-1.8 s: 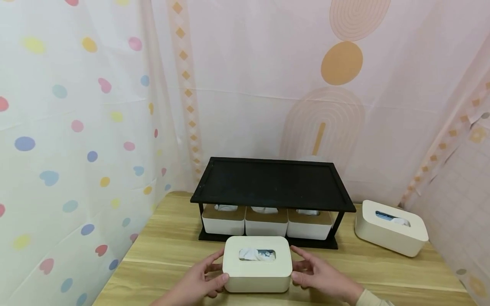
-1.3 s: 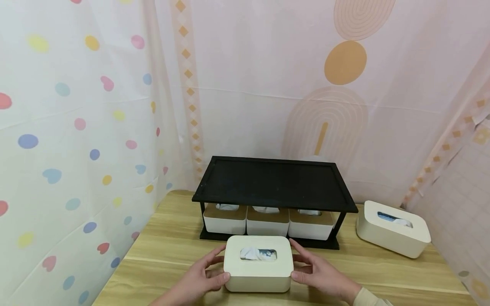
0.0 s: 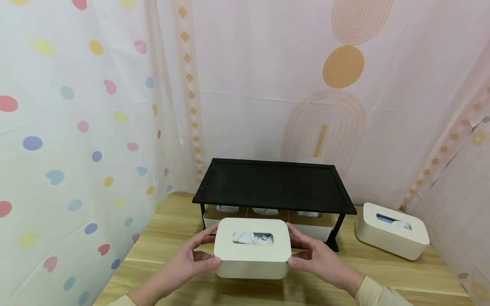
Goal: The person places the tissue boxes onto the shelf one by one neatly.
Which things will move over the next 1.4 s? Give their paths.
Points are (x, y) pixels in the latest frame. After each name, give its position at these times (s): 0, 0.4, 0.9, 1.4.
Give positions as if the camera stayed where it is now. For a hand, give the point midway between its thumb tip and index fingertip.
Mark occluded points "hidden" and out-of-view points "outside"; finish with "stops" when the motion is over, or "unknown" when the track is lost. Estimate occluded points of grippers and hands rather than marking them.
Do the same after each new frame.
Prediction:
cream tissue box: (253, 247) (250, 223) (245, 204) hidden
left hand: (209, 238) (205, 218) (202, 195) unknown
right hand: (276, 237) (276, 216) (270, 195) unknown

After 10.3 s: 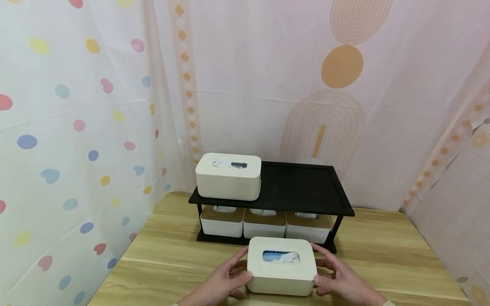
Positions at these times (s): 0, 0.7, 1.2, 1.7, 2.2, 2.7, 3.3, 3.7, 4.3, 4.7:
cream tissue box: (281, 265) (280, 265) (280, 263) (277, 261) (276, 260) (278, 263) (283, 258) (287, 252) (294, 244) hidden
left hand: (239, 256) (238, 255) (239, 252) (237, 248) (236, 247) (237, 248) (241, 245) (244, 240) (248, 231) unknown
right hand: (301, 254) (301, 253) (300, 251) (298, 248) (296, 248) (299, 249) (304, 245) (308, 241) (318, 234) unknown

